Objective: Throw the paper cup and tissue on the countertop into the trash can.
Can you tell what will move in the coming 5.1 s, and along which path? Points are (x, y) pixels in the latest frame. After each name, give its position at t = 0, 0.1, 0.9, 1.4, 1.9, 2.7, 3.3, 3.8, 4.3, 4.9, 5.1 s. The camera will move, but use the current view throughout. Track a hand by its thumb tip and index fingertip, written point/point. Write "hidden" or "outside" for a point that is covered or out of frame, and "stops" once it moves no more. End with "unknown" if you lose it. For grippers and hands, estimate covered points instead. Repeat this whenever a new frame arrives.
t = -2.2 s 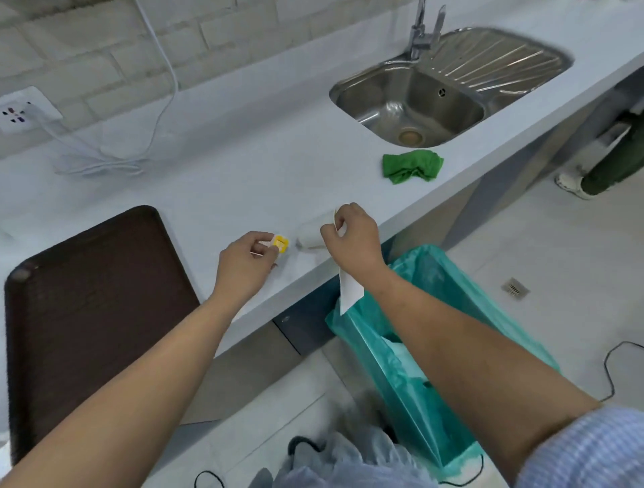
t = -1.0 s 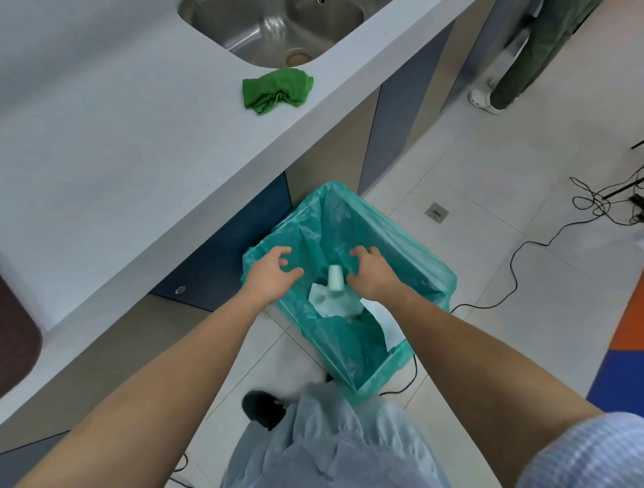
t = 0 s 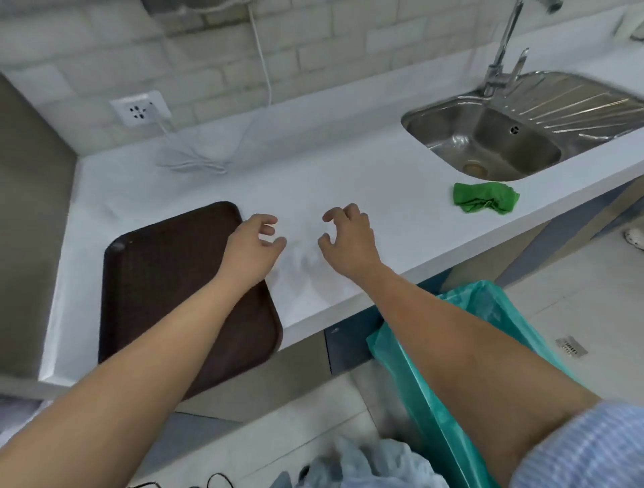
white tissue: (136, 206) (136, 206) (136, 206) (136, 206) (136, 206) (148, 194) (143, 198) (151, 191) (154, 196) (173, 200) (174, 201)
left hand: (283, 237)/(276, 218) (253, 231)/(246, 213) (161, 202)/(146, 192) (124, 220)/(109, 213) (124, 216)/(116, 205) (125, 214)/(126, 219) (116, 208)/(131, 210) (138, 182)/(142, 190) (144, 182)/(143, 192) (171, 179)/(159, 189) (171, 181)/(161, 191)
right hand: (326, 234)/(328, 219) (297, 225)/(299, 209) (218, 184)/(214, 173) (182, 204)/(177, 196) (176, 202)/(171, 191) (183, 176)/(191, 178) (175, 186)/(167, 182) (160, 182)/(161, 174) (213, 169)/(218, 173) (241, 154)/(245, 146) (239, 155)/(244, 143)

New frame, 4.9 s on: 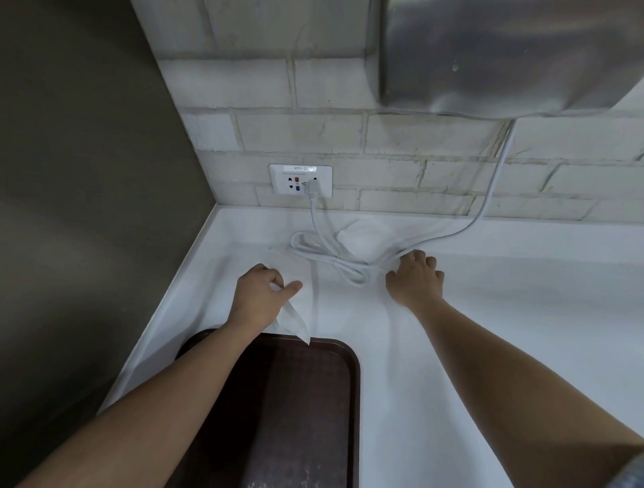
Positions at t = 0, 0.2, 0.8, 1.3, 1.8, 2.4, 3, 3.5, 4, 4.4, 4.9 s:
white tissue: (290, 297) (290, 297) (300, 301) (296, 307) (333, 313) (292, 303) (284, 350) (302, 448) outside outside outside
large white tissue: (380, 247) (380, 250) (387, 260) (408, 290) (363, 291) (354, 301) (353, 351) (407, 458) outside outside outside
left hand: (300, 283)/(280, 295) (299, 285)/(281, 297) (306, 285)/(288, 297) (304, 287)/(285, 299) (336, 287)/(333, 298) (292, 306)/(282, 263) (270, 339)/(278, 312) (318, 429)/(323, 406) outside outside outside
right hand: (398, 272)/(407, 257) (394, 269)/(406, 251) (393, 272)/(400, 276) (415, 294)/(416, 307) (359, 299)/(347, 290) (363, 285)/(360, 286) (375, 334)/(369, 334) (452, 454)/(436, 458) outside outside outside

